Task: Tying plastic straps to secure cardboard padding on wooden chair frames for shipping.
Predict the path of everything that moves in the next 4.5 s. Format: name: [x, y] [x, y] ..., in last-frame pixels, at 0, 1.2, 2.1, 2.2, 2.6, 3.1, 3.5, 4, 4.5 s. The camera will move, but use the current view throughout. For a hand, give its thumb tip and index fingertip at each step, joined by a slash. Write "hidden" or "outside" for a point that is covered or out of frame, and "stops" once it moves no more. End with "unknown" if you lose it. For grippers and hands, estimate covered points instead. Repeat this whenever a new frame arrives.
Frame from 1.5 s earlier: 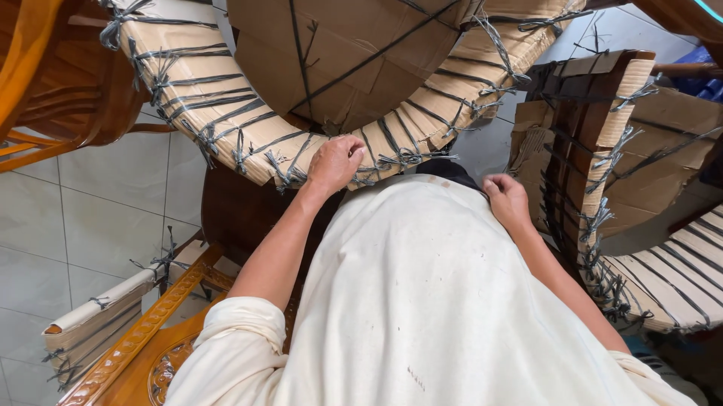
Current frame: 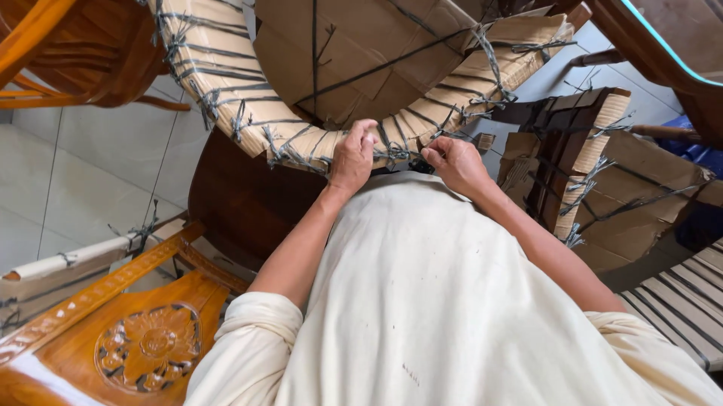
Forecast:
dark grey plastic strap: [404, 149] [407, 144] [407, 139] [410, 138] [408, 140] [406, 139] [407, 138] [413, 138] [418, 137]
left hand: [369, 137]/[377, 122] [404, 132]/[405, 140] [410, 130]/[409, 130] [410, 128]/[411, 124] [408, 163]/[409, 139] [411, 142]/[408, 148] [411, 139]/[409, 143] [406, 141]/[402, 143] [402, 139]/[398, 142]
right hand: [425, 154]/[426, 158] [418, 159]/[417, 149] [412, 138]/[409, 140] [415, 134]/[411, 136] [414, 131]/[410, 134] [407, 156]/[408, 143] [413, 149]/[413, 144] [423, 140]/[421, 143] [427, 148]/[426, 151]

